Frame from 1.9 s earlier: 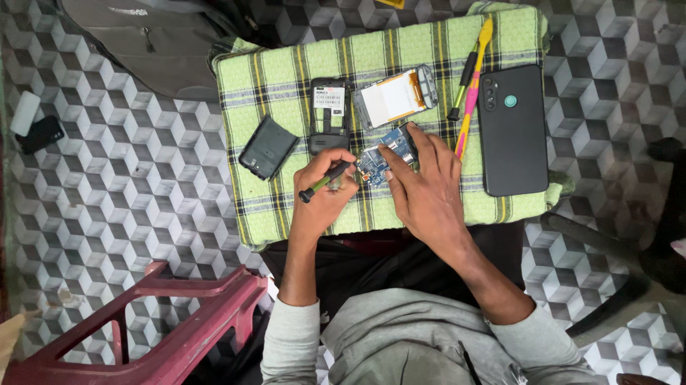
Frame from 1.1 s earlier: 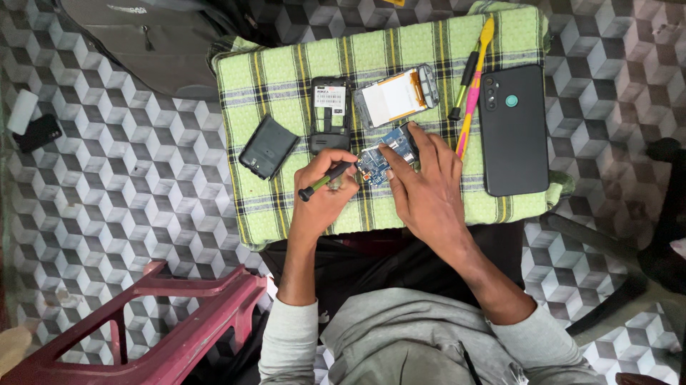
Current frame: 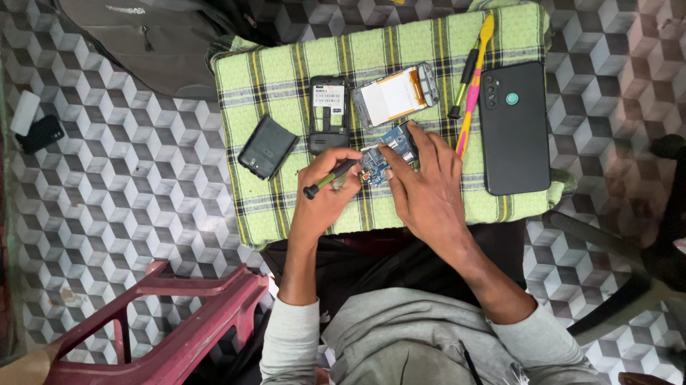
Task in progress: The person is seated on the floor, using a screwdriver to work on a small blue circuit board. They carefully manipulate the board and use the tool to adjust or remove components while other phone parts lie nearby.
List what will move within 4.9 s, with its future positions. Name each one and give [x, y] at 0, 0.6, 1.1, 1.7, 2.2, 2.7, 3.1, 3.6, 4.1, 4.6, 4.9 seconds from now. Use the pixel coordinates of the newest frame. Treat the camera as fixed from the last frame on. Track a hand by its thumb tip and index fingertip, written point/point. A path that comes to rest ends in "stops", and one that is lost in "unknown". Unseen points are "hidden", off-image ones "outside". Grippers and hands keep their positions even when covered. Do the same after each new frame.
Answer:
black and green screwdriver: [331, 176] [331, 177] [331, 177] [337, 178] [337, 178] [338, 177] [319, 171] [315, 172] [315, 175] [328, 185] [325, 186]
left hand: [357, 170]/[356, 155] [358, 169]/[357, 155] [358, 169]/[357, 155] [361, 170]/[362, 153] [362, 169]/[363, 152] [362, 170]/[363, 154] [340, 163]/[341, 150] [336, 163]/[336, 147] [335, 166]/[340, 152] [350, 179]/[347, 165] [344, 176]/[342, 163]

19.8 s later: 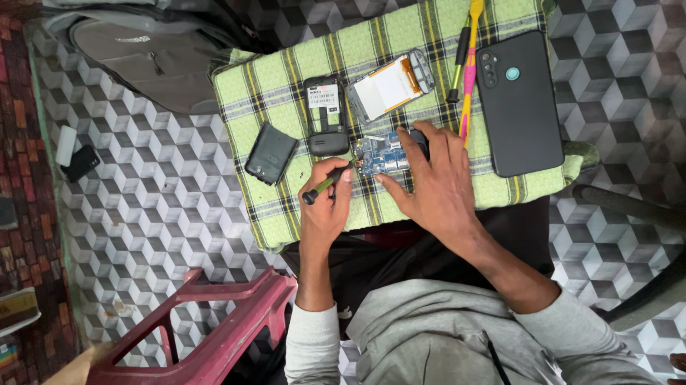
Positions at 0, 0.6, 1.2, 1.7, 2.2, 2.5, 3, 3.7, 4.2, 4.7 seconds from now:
right hand: [382, 180]/[403, 133] [383, 181]/[402, 133] [381, 181]/[403, 134] [383, 181]/[402, 134] [382, 181]/[402, 135] [382, 181]/[402, 135] [383, 182]/[401, 135] [382, 181]/[401, 135] [382, 181]/[402, 135] [396, 183]/[402, 134]

